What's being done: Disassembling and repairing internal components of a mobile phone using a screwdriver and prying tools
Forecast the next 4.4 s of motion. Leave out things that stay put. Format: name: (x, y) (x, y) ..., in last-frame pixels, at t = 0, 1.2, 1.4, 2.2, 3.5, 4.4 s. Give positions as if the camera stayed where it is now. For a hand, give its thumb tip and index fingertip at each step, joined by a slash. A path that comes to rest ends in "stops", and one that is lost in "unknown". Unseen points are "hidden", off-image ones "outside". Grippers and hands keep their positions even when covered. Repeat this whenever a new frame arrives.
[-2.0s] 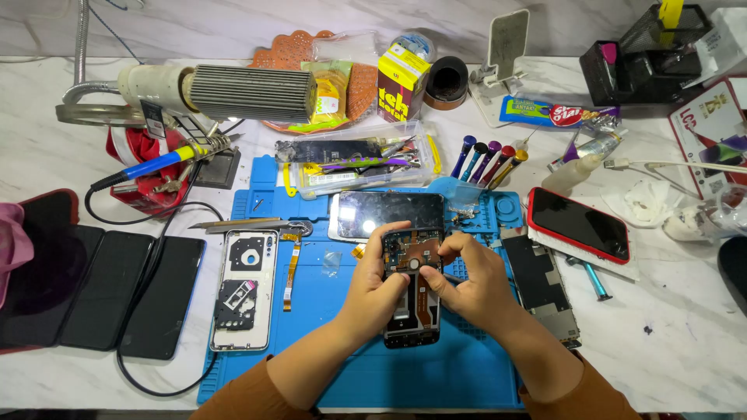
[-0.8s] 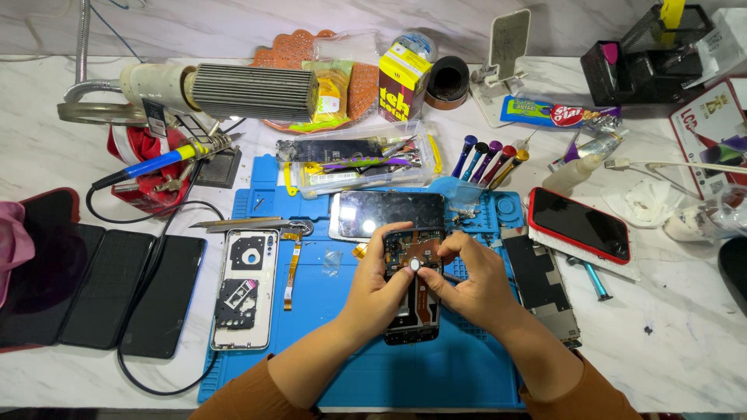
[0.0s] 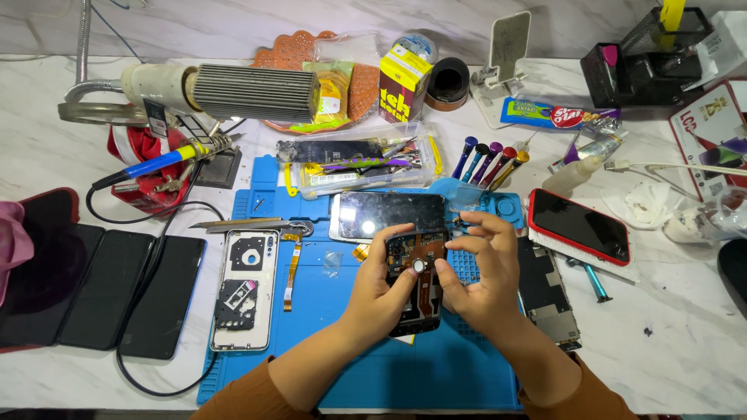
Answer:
opened black phone chassis: (414, 282) (415, 278) (417, 281) (404, 260) (423, 241) (395, 243)
left hand: (411, 272)/(415, 228) (412, 265)/(410, 229) (407, 263)/(402, 219) (375, 249)/(370, 196) (414, 270)/(399, 204) (375, 230)/(413, 222)
right hand: (439, 258)/(450, 249) (461, 315)/(451, 311) (462, 264)/(454, 262) (435, 251)/(429, 271) (449, 245)/(444, 265) (439, 266)/(429, 254)

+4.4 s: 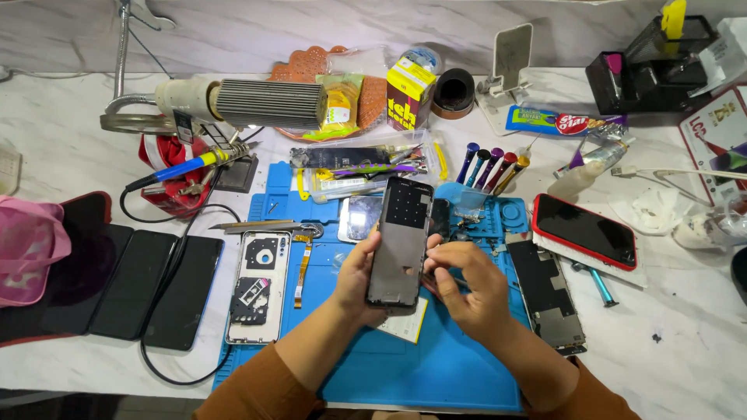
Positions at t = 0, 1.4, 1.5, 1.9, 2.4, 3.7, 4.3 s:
opened black phone chassis: (399, 245) (376, 231) (375, 231) (372, 231) (373, 231) (364, 237) (374, 240)
silver precision screwdriver: hidden (437, 252) (445, 249) (453, 248) (469, 224) (411, 277) (412, 273)
left hand: (380, 232)/(417, 226) (350, 221)/(391, 209) (349, 222)/(391, 209) (346, 231)/(376, 204) (346, 225)/(389, 206) (343, 249)/(357, 215) (355, 245)/(370, 216)
right hand: (439, 266)/(430, 254) (439, 261)/(434, 247) (441, 255)/(437, 241) (473, 240)/(477, 238) (464, 256)/(486, 218) (409, 283)/(392, 262) (414, 278)/(396, 272)

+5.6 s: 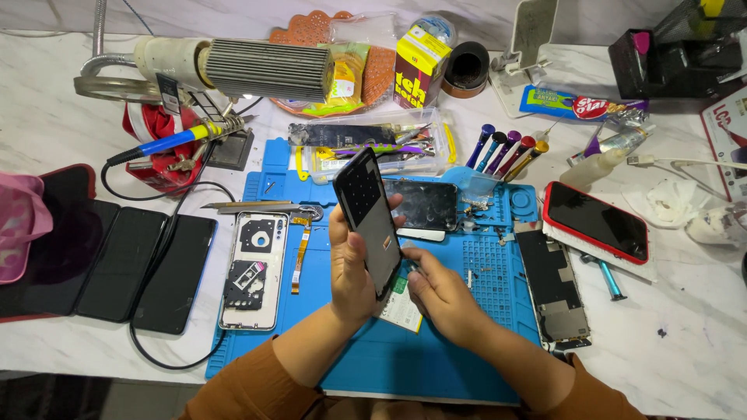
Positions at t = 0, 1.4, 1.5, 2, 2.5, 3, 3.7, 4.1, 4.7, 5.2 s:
opened black phone chassis: (370, 222) (379, 229) (377, 230) (371, 224) (374, 227) (380, 231) (389, 234) (388, 236) (380, 229) (393, 235)
left hand: (352, 236)/(364, 197) (362, 242)/(375, 207) (357, 240)/(373, 206) (345, 224)/(361, 193) (354, 235)/(368, 199) (356, 231)/(377, 200) (374, 243)/(388, 208) (373, 242)/(389, 208) (356, 227)/(377, 196) (383, 252)/(392, 212)
right hand: (416, 272)/(397, 256) (412, 269)/(401, 261) (413, 268)/(401, 260) (420, 266)/(405, 243) (414, 269)/(404, 249) (420, 262)/(407, 262) (422, 262)/(407, 251) (421, 262)/(408, 257) (420, 262)/(397, 252) (421, 261)/(399, 250)

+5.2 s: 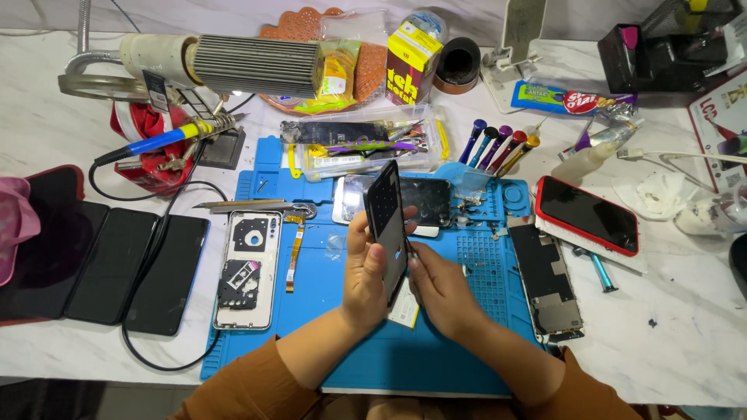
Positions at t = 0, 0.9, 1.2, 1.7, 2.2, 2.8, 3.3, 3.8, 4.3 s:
opened black phone chassis: (388, 231) (381, 230) (376, 227) (384, 231) (385, 234) (377, 229) (373, 227) (369, 225) (367, 224)
left hand: (378, 248)/(386, 208) (363, 236)/(379, 201) (355, 231)/(373, 200) (372, 242)/(383, 207) (378, 246)/(388, 211) (356, 233)/(374, 199) (351, 229)/(372, 201) (342, 225)/(362, 194) (346, 226)/(361, 191)
right hand: (416, 257)/(394, 246) (416, 254)/(395, 253) (412, 256)/(393, 248) (414, 257)/(397, 243) (416, 253)/(400, 257) (417, 251)/(396, 244) (425, 254)/(416, 231) (421, 255)/(416, 226) (419, 262)/(412, 230)

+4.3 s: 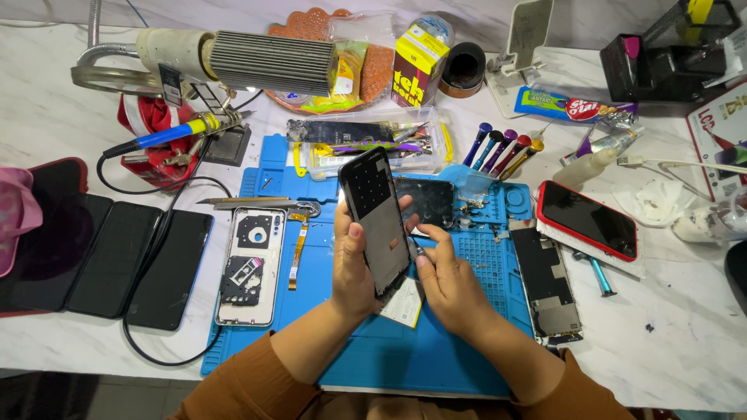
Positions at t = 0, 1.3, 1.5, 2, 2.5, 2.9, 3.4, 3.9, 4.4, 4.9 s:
opened black phone chassis: (375, 222) (382, 224) (382, 223) (390, 228) (386, 225) (376, 232) (376, 232) (372, 230) (372, 234) (387, 249)
silver precision screwdriver: (419, 249) (421, 250) (423, 248) (436, 239) (429, 244) (425, 248) (432, 238) (412, 254) (414, 253) (421, 246)
left hand: (354, 223)/(369, 189) (362, 232)/(379, 194) (361, 230)/(377, 194) (374, 240)/(386, 202) (355, 226)/(383, 194) (335, 209)/(388, 184) (341, 205)/(365, 174) (336, 210)/(361, 180) (332, 213)/(366, 187) (354, 223)/(387, 208)
right hand: (424, 261)/(417, 230) (427, 261)/(416, 231) (429, 259)/(419, 231) (439, 245)/(422, 238) (419, 257)/(413, 243) (416, 259)/(410, 247) (439, 242)/(420, 228) (417, 260)/(408, 234) (416, 261)/(411, 240) (422, 255)/(417, 235)

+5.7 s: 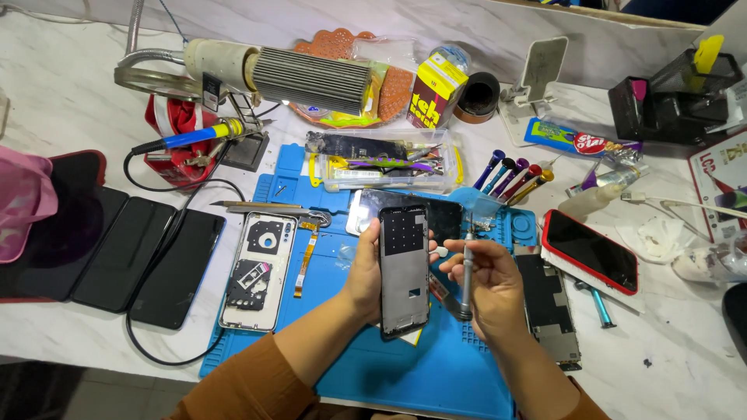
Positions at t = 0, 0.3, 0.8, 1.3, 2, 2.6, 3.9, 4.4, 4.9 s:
opened black phone chassis: (404, 270) (408, 279) (412, 286) (418, 298) (420, 304) (420, 309) (421, 311) (417, 307) (418, 303)
silver precision screwdriver: (467, 271) (494, 263) (505, 273) (509, 266) (505, 257) (514, 265) (502, 266) (475, 266) (481, 262)
left hand: (379, 226)/(425, 228) (386, 230)/(433, 239) (398, 234)/(443, 249) (412, 246)/(448, 266) (423, 250)/(451, 265) (430, 260)/(455, 262) (427, 262)/(452, 264) (421, 258)/(445, 271) (423, 250)/(447, 268)
right hand: (455, 268)/(468, 246) (474, 257)/(466, 247) (478, 264)/(469, 260) (479, 255)/(477, 260) (492, 249)/(487, 257) (499, 256)/(493, 263) (479, 257)/(481, 272) (451, 262)/(456, 274) (455, 259)/(459, 270)

